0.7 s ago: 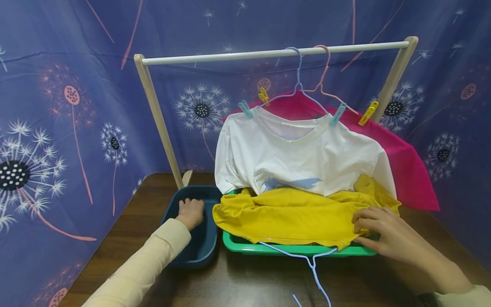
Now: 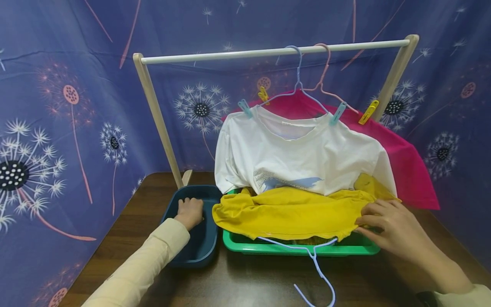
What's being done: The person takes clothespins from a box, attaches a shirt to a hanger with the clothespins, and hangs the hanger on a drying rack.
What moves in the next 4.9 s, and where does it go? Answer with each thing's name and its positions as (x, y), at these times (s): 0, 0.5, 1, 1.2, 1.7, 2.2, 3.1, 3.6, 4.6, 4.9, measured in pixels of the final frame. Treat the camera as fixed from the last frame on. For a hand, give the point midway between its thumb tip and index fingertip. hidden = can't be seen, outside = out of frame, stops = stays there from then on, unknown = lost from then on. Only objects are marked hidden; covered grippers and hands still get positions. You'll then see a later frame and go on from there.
light blue wire hanger: (311, 251) (310, 233) (308, 211) (306, 200) (302, 186) (301, 181) stops
yellow clothespin: hidden hidden (204, 198) (203, 195) (207, 178) (209, 169) (229, 192) (233, 197) stops
left hand: (204, 215) (205, 208) (207, 198) (206, 195) (212, 183) (212, 171) (228, 194) (233, 200) (238, 201) (239, 199)
right hand: (363, 232) (363, 219) (359, 205) (355, 200) (353, 193) (353, 192) (354, 192) (355, 193) (356, 194) (361, 195)

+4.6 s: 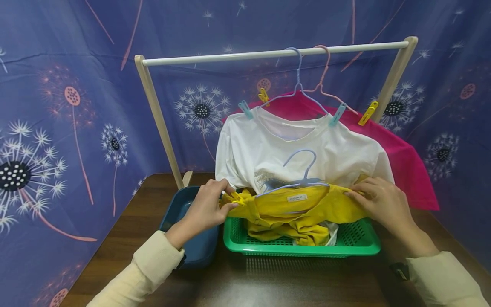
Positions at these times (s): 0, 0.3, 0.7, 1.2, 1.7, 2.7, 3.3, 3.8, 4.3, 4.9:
left hand: (239, 202) (239, 200) (229, 196) (212, 201) (205, 213) (198, 224) (198, 222) (200, 223) (200, 218) (204, 203)
right hand: (356, 194) (361, 196) (364, 197) (364, 197) (364, 198) (365, 198) (366, 198) (369, 198) stops

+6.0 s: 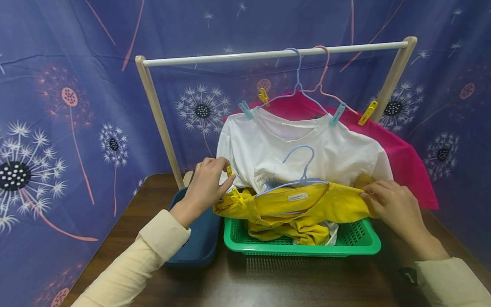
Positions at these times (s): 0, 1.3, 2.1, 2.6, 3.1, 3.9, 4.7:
yellow printed T-shirt: (295, 214) (298, 213) (306, 223) (312, 220) stops
light blue wire hanger: (304, 180) (304, 178) (304, 162) (301, 175) (301, 177) (300, 177) (302, 173)
yellow clothespin: (229, 172) hidden hidden (345, 178) (347, 181) (343, 182) (340, 180)
left hand: (236, 174) (296, 196) (341, 191) (353, 179) (354, 178) (348, 179) (324, 196)

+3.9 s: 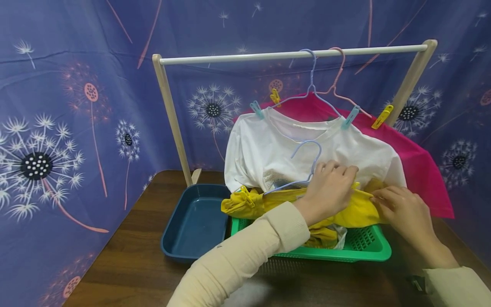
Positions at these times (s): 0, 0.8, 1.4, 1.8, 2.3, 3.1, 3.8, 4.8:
yellow printed T-shirt: (322, 224) (322, 221) (304, 216) (305, 216) (304, 216) (304, 216) (304, 214) (295, 188)
light blue wire hanger: (309, 179) (312, 175) (311, 180) (312, 180) (311, 180) (312, 181) (313, 176) (306, 129)
yellow clothespin: (246, 197) (246, 196) (242, 194) (244, 195) (245, 197) (245, 198) (243, 190) (226, 144)
yellow clothespin: (354, 186) (351, 184) (351, 184) (351, 183) (352, 184) (352, 185) (355, 182) (362, 136)
left hand: (359, 183) (335, 199) (293, 197) (265, 190) (242, 197) (242, 212) (237, 203) (218, 158)
right hand: (382, 199) (383, 200) (382, 201) (382, 200) (382, 201) (383, 201) (385, 198) (399, 157)

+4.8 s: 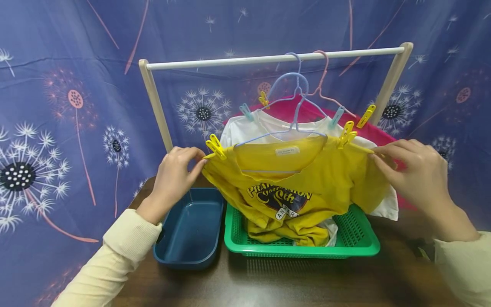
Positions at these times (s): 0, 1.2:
yellow printed T-shirt: (285, 188) (274, 166)
light blue wire hanger: (294, 130) (267, 77)
yellow clothespin: (216, 147) (204, 101)
yellow clothespin: (347, 135) (313, 80)
left hand: (209, 161) (196, 113)
right hand: (382, 154) (350, 100)

